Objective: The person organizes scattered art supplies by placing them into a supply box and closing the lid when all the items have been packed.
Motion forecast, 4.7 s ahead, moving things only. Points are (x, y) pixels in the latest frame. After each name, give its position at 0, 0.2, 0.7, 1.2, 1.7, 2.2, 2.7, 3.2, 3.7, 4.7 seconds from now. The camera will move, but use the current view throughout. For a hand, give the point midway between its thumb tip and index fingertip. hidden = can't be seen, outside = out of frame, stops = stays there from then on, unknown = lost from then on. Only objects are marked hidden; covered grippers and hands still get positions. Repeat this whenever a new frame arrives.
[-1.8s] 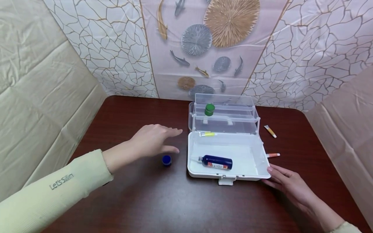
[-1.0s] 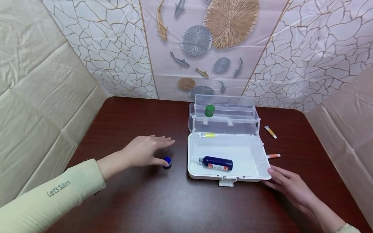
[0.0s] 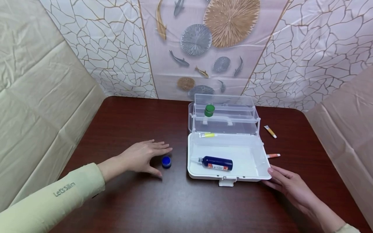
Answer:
small blue paint jar: (167, 162) (167, 162) (167, 162) (167, 162) (168, 158) (173, 149) (185, 139) (201, 128) (214, 119) (226, 108)
left hand: (171, 162) (171, 162) (173, 162) (174, 162) (175, 158) (180, 149) (193, 139) (206, 131) (218, 122) (231, 113)

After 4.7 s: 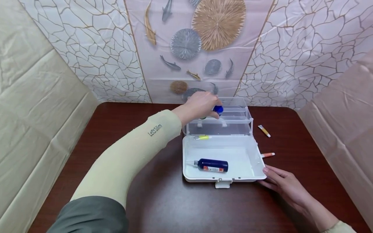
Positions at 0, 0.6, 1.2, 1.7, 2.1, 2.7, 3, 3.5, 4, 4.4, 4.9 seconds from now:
left hand: (223, 114) (222, 116) (224, 114) (221, 105) (209, 105) (189, 119) (182, 127) (178, 143) (184, 155) (189, 160) (191, 161)

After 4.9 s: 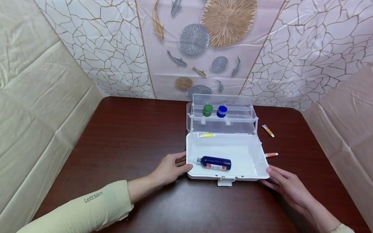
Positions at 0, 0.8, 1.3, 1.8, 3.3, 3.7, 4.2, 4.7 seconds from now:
right hand: (267, 166) (267, 166) (268, 166) (267, 166) (283, 133) (279, 125) (276, 123) (272, 126)

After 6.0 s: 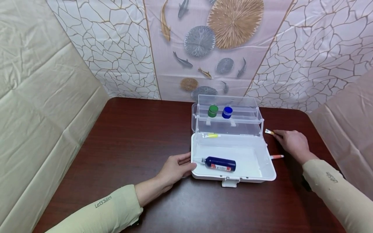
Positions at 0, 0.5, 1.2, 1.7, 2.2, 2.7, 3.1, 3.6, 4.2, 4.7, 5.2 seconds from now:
ochre yellow paint tube: (272, 133) (271, 132) (279, 125) (273, 117) (249, 122) (236, 133) (232, 136) stops
right hand: (277, 133) (277, 133) (285, 126) (278, 118) (255, 126) (241, 135) (238, 138) (236, 138) (242, 138) (267, 140) (283, 145)

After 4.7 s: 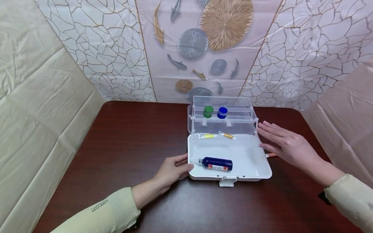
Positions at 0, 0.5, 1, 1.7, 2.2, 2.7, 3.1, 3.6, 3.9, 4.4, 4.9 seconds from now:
orange paint tube: (271, 155) (271, 155) (271, 155) (271, 155) (268, 154) (267, 153) (267, 153) (267, 152) (267, 151) (273, 139) (264, 134)
right hand: (261, 138) (277, 143) (272, 152) (269, 153) (270, 153) (270, 152) (271, 154) (272, 153) (272, 152) (279, 141) (272, 136)

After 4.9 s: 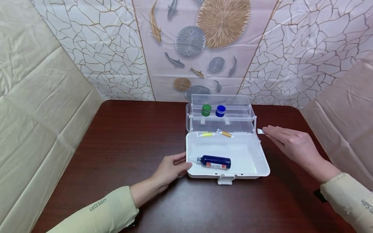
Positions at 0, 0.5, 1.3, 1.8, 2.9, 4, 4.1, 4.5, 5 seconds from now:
orange paint tube: (262, 131) (246, 133) (239, 135) (238, 135) (244, 137) stops
right hand: (269, 134) (255, 134) (247, 137) (245, 137) (261, 129) (269, 116) (269, 116) (265, 116) (256, 118)

